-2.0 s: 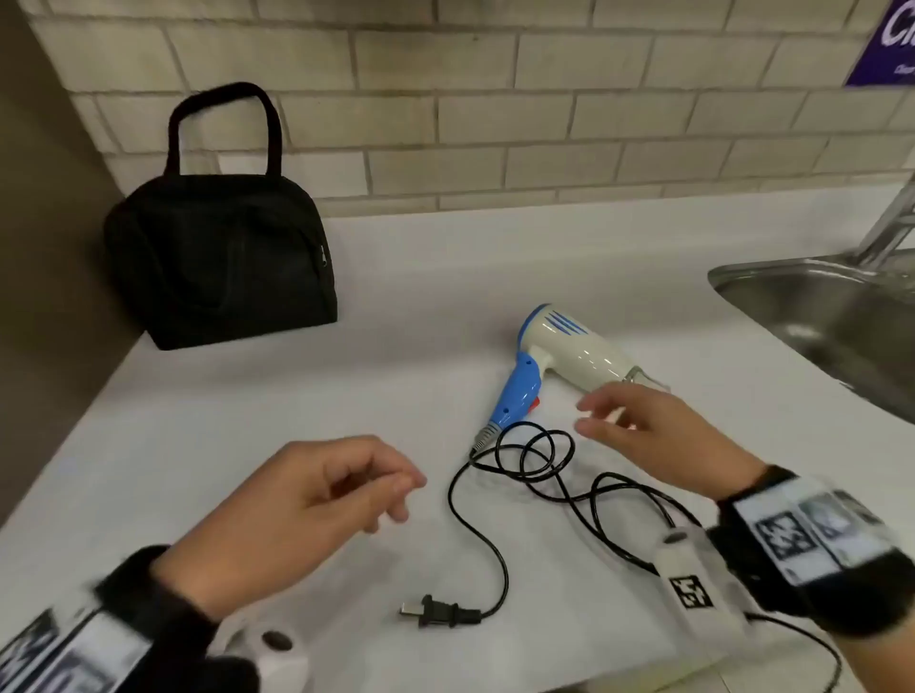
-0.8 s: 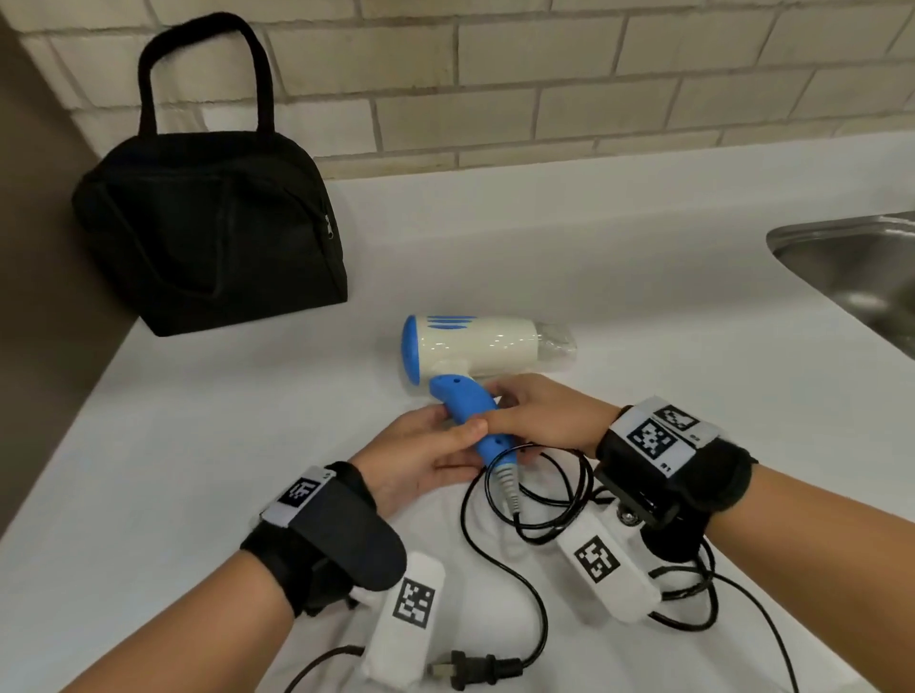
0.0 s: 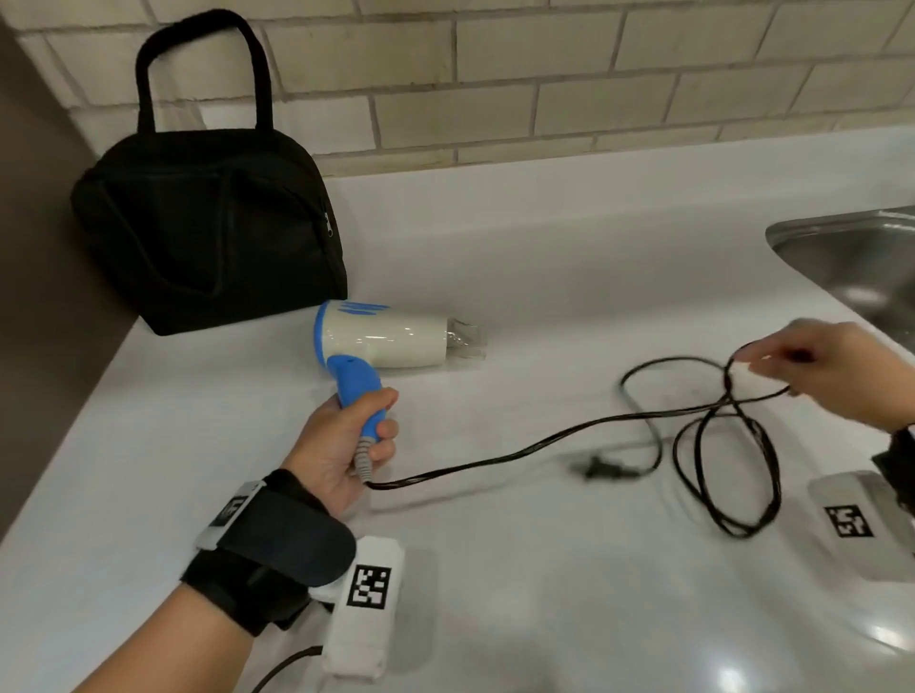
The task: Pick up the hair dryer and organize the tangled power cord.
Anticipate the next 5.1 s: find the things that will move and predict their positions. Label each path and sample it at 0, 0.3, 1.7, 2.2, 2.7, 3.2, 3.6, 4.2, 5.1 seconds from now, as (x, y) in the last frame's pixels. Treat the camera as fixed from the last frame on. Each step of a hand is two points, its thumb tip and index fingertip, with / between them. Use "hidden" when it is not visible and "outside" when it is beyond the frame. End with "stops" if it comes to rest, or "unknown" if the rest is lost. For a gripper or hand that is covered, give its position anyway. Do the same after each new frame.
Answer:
white and blue hair dryer: (375, 347) (364, 350) (349, 364) stops
black power cord with plug: (701, 421) (665, 404) (649, 321) (591, 338) (525, 359) (590, 328) (521, 318) (503, 413) (579, 414)
left hand: (393, 388)/(386, 388) (371, 396)/(373, 398) (293, 321)/(356, 376) unknown
right hand: (749, 363)/(729, 359) (733, 374)/(727, 392) (816, 324)/(815, 344) (771, 337)/(797, 362) (710, 327)/(763, 361) (677, 315)/(653, 327) (757, 361)/(781, 372) (610, 342)/(561, 352) (621, 437)/(608, 279)

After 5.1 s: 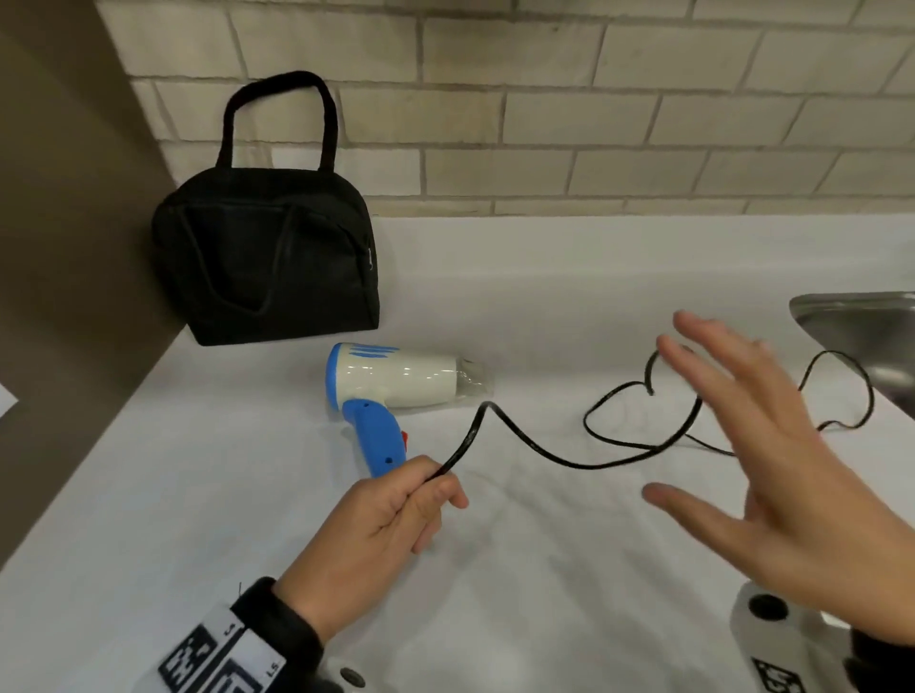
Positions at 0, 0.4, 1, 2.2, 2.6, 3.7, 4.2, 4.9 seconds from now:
black power cord with plug: (600, 463) (546, 447) (493, 404) (490, 480) (428, 423) (447, 411) (491, 426) (447, 466)
left hand: (441, 487)/(465, 510) (428, 480)/(465, 497) (486, 437)/(529, 461) (472, 457)/(425, 522) (358, 382)/(346, 467) (451, 406)/(493, 477) (458, 446)/(449, 512) (385, 392)/(386, 462)
right hand: (636, 491)/(632, 341) (574, 450)/(560, 472) (447, 478)/(442, 480) (459, 461)/(482, 463) (471, 427)/(453, 419) (475, 631)/(475, 598) (444, 451)/(432, 418) (433, 416)/(410, 401)

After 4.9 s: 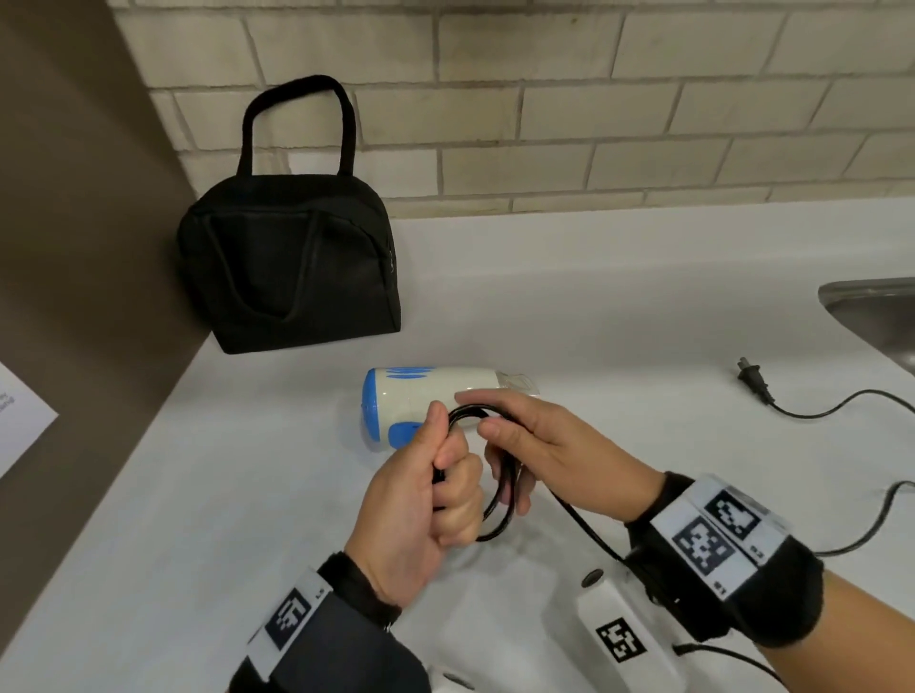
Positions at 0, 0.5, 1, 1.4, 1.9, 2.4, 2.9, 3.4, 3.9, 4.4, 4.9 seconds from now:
black power cord with plug: (493, 472) (453, 417) (503, 412) (489, 435) (473, 463) (475, 437) (452, 431) (450, 391) (473, 416) (492, 451) (444, 431)
left hand: (429, 398)/(434, 469) (360, 363)/(397, 431) (501, 415)/(516, 492) (460, 378)/(463, 487) (465, 400)/(458, 448) (479, 395)/(471, 453) (406, 384)/(401, 417) (497, 375)/(475, 422) (506, 434)/(500, 440) (467, 412)/(431, 478) (442, 368)/(475, 427)
right hand: (474, 420)/(448, 405) (495, 509)/(473, 492) (550, 494)/(532, 535) (485, 394)/(452, 371) (463, 427)/(429, 383) (495, 419)/(439, 358) (512, 431)/(483, 408) (478, 500)/(477, 495) (471, 527)/(485, 517) (537, 363)/(529, 373) (512, 513)/(461, 444)

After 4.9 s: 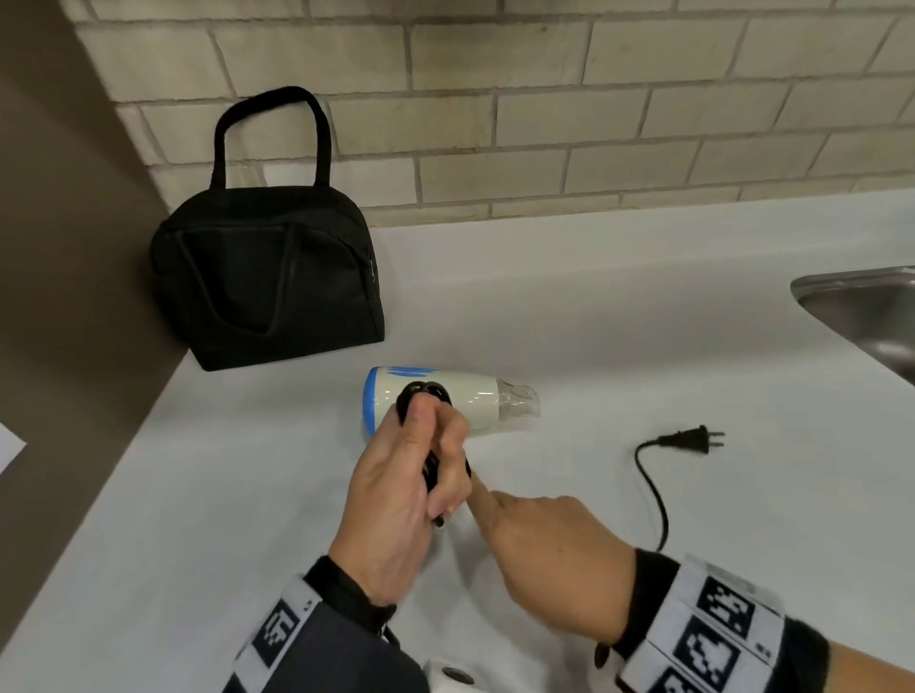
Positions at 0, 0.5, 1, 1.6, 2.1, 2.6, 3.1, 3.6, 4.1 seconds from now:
black power cord with plug: (430, 443) (459, 427) (506, 480) (487, 486) (417, 432) (420, 429) (451, 401) (503, 463) (503, 505)
left hand: (424, 380)/(459, 438) (503, 439)/(505, 445) (493, 462)/(491, 516) (464, 434)/(437, 495) (345, 381)/(361, 434) (338, 375)/(359, 427) (492, 400)/(495, 440) (503, 414)/(499, 496) (522, 475)/(437, 535)
right hand: (502, 521)/(448, 453) (492, 527)/(480, 537) (491, 527)/(453, 412) (473, 449)/(447, 438) (529, 457)/(535, 450) (472, 456)/(455, 468) (479, 507)/(473, 509) (507, 478)/(464, 467) (451, 431)/(438, 419)

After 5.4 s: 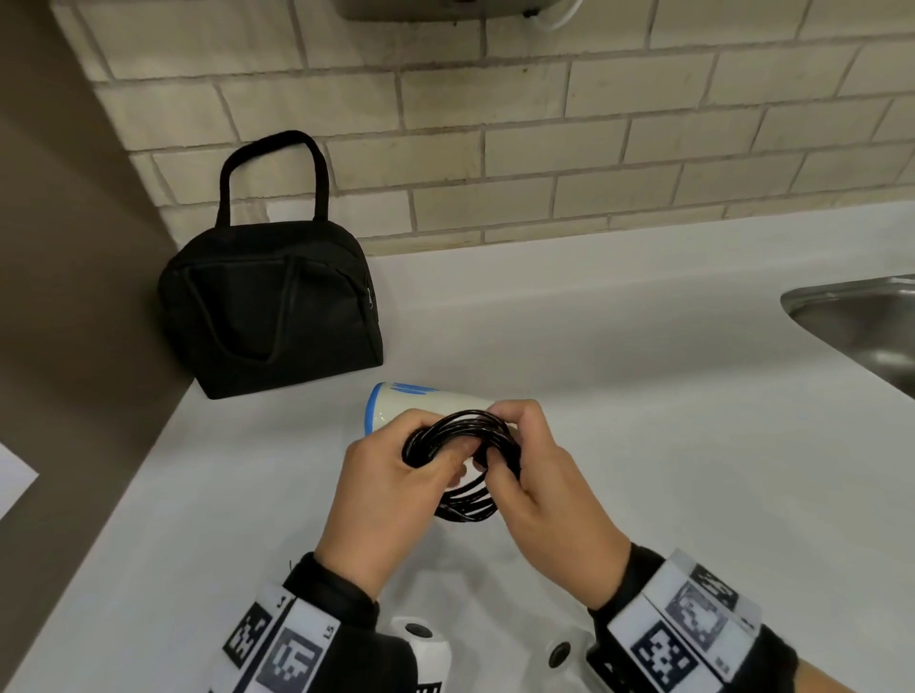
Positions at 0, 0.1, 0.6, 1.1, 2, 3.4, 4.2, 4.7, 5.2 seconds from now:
black power cord with plug: (462, 460) (460, 457) (450, 465) (442, 484) (441, 461) (486, 455) (484, 469) (479, 464) (500, 476)
left hand: (472, 435)/(475, 435) (467, 433)/(474, 430) (450, 436)/(451, 413) (454, 446)/(447, 455) (422, 461)/(417, 408) (479, 454)/(463, 394) (448, 459)/(472, 438) (439, 452)/(459, 452) (445, 476)/(478, 474)
right hand: (485, 447)/(478, 433) (482, 448)/(473, 420) (459, 454)/(454, 425) (455, 477)/(437, 459) (456, 466)/(459, 448) (510, 408)/(506, 408) (518, 396)/(498, 384) (566, 362)/(542, 372) (482, 350)/(468, 387)

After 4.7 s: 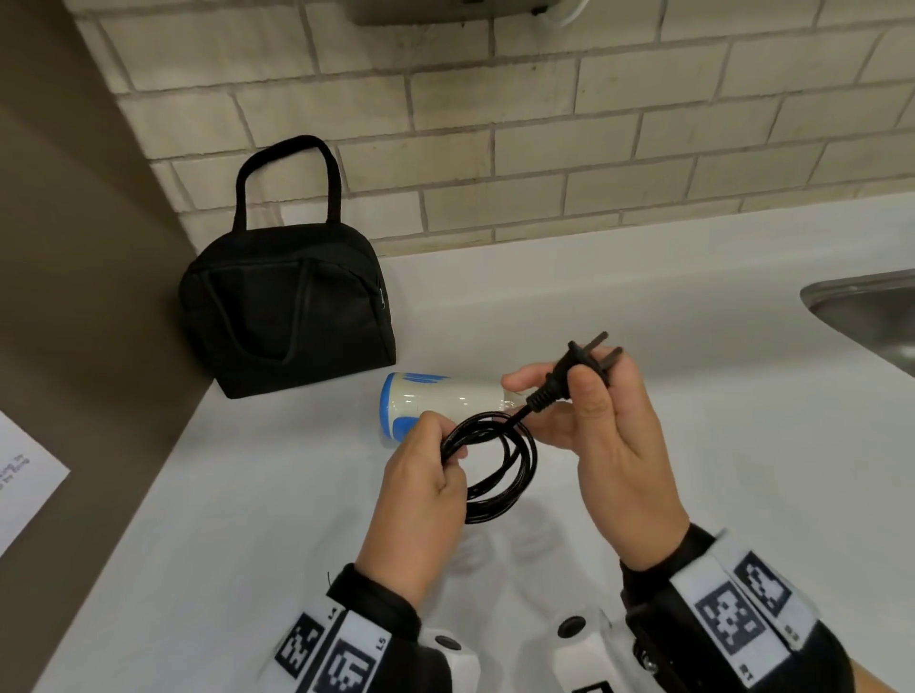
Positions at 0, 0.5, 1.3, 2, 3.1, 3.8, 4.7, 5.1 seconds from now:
black power cord with plug: (490, 460) (511, 472) (487, 466) (485, 450) (486, 451) (466, 492) (479, 456) (484, 468)
left hand: (451, 449)/(471, 448) (457, 473)/(490, 470) (445, 448)/(469, 433) (489, 466)/(489, 393) (485, 465)/(482, 390) (462, 451)/(484, 435) (484, 427)/(495, 393) (464, 462)/(488, 443)
right hand: (576, 358)/(552, 368) (493, 348)/(479, 384) (491, 454)/(479, 413) (496, 419)/(510, 398) (489, 412)/(491, 385) (486, 485)/(466, 460) (505, 432)/(500, 411) (541, 413)/(542, 426)

